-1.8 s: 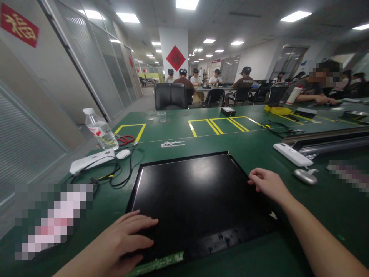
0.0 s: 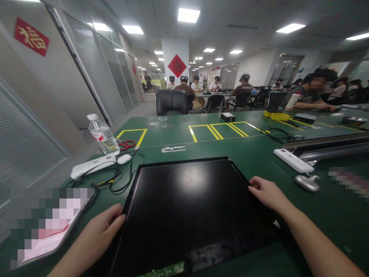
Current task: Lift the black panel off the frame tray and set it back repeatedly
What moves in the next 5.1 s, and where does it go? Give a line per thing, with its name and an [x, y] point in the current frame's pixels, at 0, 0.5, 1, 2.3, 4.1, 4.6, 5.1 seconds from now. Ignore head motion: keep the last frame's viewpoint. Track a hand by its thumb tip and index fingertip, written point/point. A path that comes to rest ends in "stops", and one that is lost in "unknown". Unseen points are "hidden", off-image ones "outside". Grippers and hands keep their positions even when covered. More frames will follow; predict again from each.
flat black glossy panel: [190, 203] [190, 202] [189, 201] [188, 201] [188, 194] [228, 177] [273, 158]
right hand: [250, 187]/[250, 188] [251, 187]/[250, 188] [251, 186]/[250, 187] [250, 187]/[250, 187] [266, 174]/[249, 175] unknown

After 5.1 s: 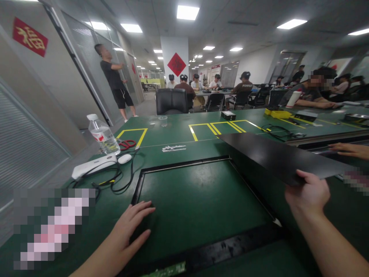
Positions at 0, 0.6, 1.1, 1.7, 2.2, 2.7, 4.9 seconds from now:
flat black glossy panel: [276, 156] [275, 159] [269, 157] [269, 156] [256, 156] [227, 166] [175, 201]
left hand: [144, 229]/[155, 211] [145, 233]/[156, 215] [146, 234]/[157, 215] [145, 234]/[156, 215] [142, 231]/[153, 215] [113, 196]/[124, 189] unknown
right hand: [295, 171]/[311, 172] [291, 172]/[308, 174] [284, 172]/[298, 171] [284, 171]/[297, 171] [280, 170]/[292, 171] [279, 177]/[279, 170] [252, 176]/[252, 176]

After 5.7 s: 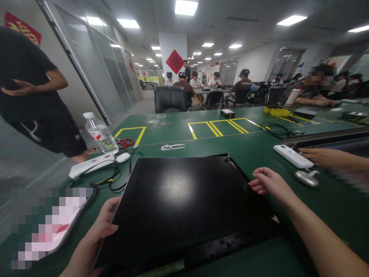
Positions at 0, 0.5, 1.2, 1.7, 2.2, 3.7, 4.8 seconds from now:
flat black glossy panel: [182, 202] [184, 200] [186, 200] [187, 201] stops
left hand: [124, 224]/[125, 199] [128, 223]/[129, 199] [136, 205]/[133, 203] [137, 207]/[134, 202] [135, 207]/[133, 203] [136, 213]/[140, 205] [135, 219]/[137, 210]
right hand: [252, 174]/[254, 174] [251, 176]/[253, 176] [248, 181]/[247, 182] stops

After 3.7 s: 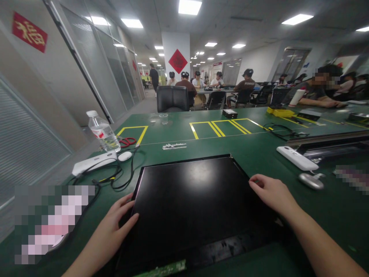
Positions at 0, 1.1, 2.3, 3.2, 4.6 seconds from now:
left hand: [138, 212]/[141, 203] [137, 218]/[139, 208] [116, 271]/[147, 259] [130, 218]/[133, 210] [132, 211]/[124, 219]

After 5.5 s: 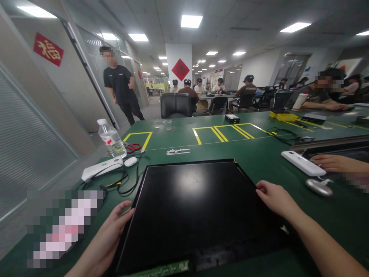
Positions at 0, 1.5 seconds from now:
left hand: [140, 210]/[132, 203] [134, 213]/[140, 198]
right hand: [258, 190]/[256, 191] [255, 188]/[253, 183]

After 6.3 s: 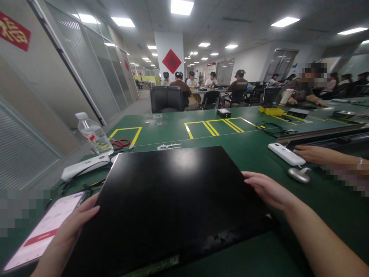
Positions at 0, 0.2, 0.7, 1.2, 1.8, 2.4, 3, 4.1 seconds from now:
flat black glossy panel: [172, 195] [168, 199] [172, 198] [177, 200] [179, 199] stops
right hand: [245, 182]/[237, 176] [243, 179]/[237, 173] [246, 176]/[242, 172] [246, 174]/[247, 174] [247, 174]/[248, 175] [246, 178]/[246, 181] [244, 180]/[244, 182] [244, 179]/[243, 183]

